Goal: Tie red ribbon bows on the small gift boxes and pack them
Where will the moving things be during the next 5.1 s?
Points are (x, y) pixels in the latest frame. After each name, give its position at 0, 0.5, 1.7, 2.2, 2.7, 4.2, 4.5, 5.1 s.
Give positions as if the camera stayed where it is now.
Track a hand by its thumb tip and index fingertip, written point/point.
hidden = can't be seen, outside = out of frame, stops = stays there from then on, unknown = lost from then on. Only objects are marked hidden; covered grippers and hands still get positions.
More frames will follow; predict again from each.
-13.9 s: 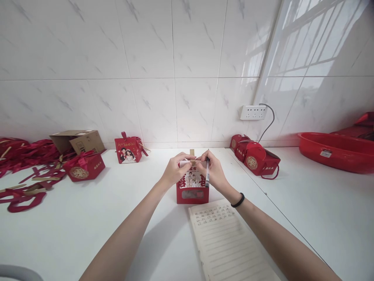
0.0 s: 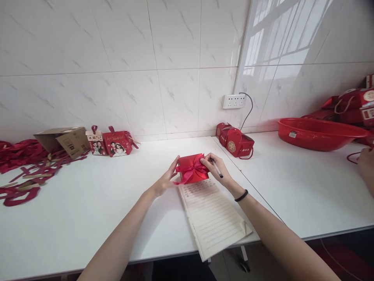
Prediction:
red hexagonal gift box with ribbon bow: (192, 169) (188, 171) (180, 170) (180, 170) (181, 170) (185, 170) stops
clear pen with black grip: (215, 167) (213, 170) (209, 176) (214, 172) (212, 174) (192, 195) (193, 196) (193, 200)
left hand: (181, 180)/(180, 155) (188, 174)/(187, 168) (178, 164)/(179, 166) (179, 164)/(179, 166) (179, 165)/(179, 166) (177, 163)/(177, 168) (180, 165)/(177, 167) (183, 168)/(185, 170)
right hand: (201, 158)/(207, 164) (197, 160)/(200, 166) (191, 170)/(199, 175) (196, 172)/(207, 176) (194, 167)/(197, 165) (183, 185)/(178, 188) (187, 186)/(181, 190) (186, 189)/(183, 196)

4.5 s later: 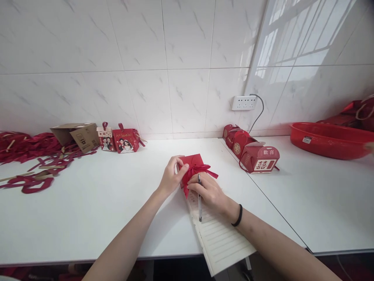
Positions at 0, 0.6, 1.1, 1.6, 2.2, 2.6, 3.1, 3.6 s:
clear pen with black grip: (200, 197) (200, 201) (200, 206) (201, 211) (218, 177) (223, 173) (222, 175) (224, 172)
left hand: (187, 164)/(183, 167) (189, 168)/(192, 170) (189, 169)/(192, 170) (189, 168)/(191, 169) (193, 173)/(192, 171) (193, 172)/(192, 172) (193, 169)/(193, 171) (185, 166)/(181, 166)
right hand: (194, 186)/(187, 190) (193, 189)/(189, 196) (192, 191)/(192, 201) (190, 196)/(190, 207) (198, 168)/(204, 167) (201, 167)/(206, 167) (202, 165)/(208, 161) (204, 164)/(207, 165)

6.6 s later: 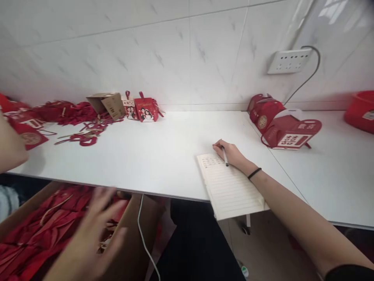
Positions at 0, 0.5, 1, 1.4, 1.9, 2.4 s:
clear pen with black grip: (224, 155) (245, 141) (235, 152) (236, 155) (235, 153) (235, 150)
right hand: (214, 147)/(214, 149) (225, 134)/(227, 143) (212, 156)/(223, 159) (211, 159)/(221, 161) (212, 158)/(221, 161) (214, 155)/(224, 158)

